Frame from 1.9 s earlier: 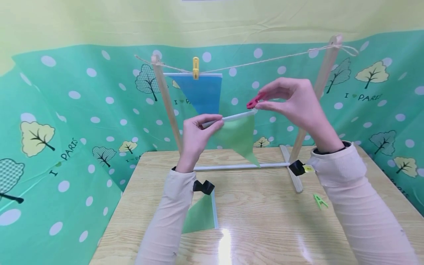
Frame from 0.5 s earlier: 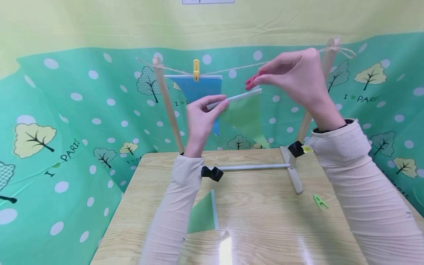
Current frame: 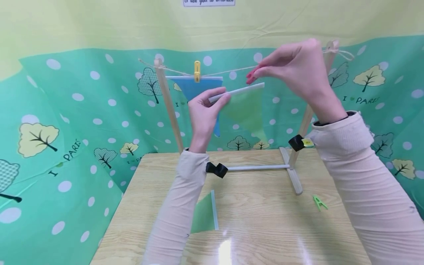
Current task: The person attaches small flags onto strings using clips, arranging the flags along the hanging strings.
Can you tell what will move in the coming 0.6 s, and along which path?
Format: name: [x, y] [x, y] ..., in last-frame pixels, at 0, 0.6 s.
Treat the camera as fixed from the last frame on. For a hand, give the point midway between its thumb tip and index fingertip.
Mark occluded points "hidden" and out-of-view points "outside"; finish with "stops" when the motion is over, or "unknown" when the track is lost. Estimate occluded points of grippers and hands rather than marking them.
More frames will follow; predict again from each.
green triangular flag: [247, 108] [252, 100]
left hand: [226, 90] [228, 82]
right hand: [255, 67] [252, 59]

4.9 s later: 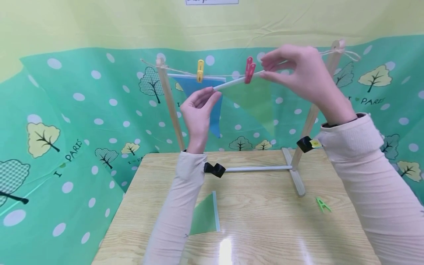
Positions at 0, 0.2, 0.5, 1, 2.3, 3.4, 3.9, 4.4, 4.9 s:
left hand: [215, 89] [213, 94] [210, 102] [207, 116] [205, 152] [211, 177] [212, 183] [212, 187] [213, 190]
right hand: [261, 67] [263, 73] [267, 83] [271, 101] [280, 148] [294, 173] [298, 177] [306, 185] [315, 195]

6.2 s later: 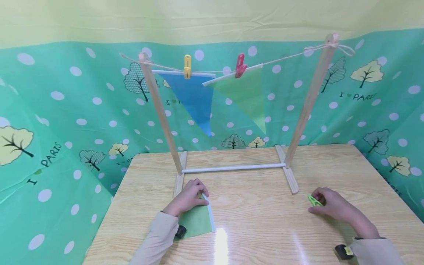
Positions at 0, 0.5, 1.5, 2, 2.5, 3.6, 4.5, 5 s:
green triangular flag: [198, 219] [198, 219] [198, 219] [198, 219] [200, 215] [218, 194] [225, 188] [230, 186]
green clip: [315, 201] [314, 201] [312, 200] [311, 198] [309, 192] [308, 177] [314, 161] [311, 156]
left hand: [205, 202] [204, 204] [204, 203] [205, 201] [205, 194] [205, 176] [210, 169] [213, 165]
right hand: [310, 205] [310, 205] [309, 206] [308, 202] [309, 193] [312, 176] [313, 161] [312, 155]

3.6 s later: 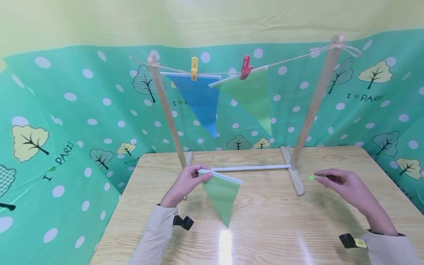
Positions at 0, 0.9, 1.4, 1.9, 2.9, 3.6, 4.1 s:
green triangular flag: [223, 194] [230, 187] [234, 185] [239, 180] [250, 168] [261, 155] [266, 151]
green clip: [313, 178] [318, 162] [315, 156] [314, 152] [309, 139] [307, 130] [308, 125]
left hand: [210, 175] [215, 168] [218, 165] [223, 161] [231, 150] [239, 140] [243, 134]
right hand: [317, 177] [319, 162] [318, 157] [315, 154] [312, 139] [311, 132] [311, 125]

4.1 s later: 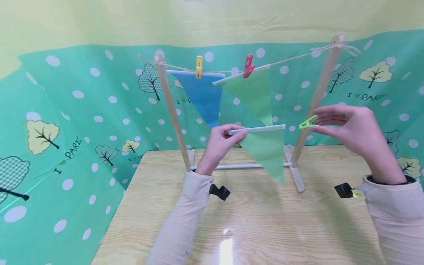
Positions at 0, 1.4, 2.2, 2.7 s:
green triangular flag: [267, 147] [279, 120] [282, 104] [286, 100]
green clip: [308, 123] [307, 96] [311, 73] [313, 65]
left hand: [245, 131] [259, 105] [261, 90] [263, 83]
right hand: [312, 122] [313, 94] [321, 69] [321, 59]

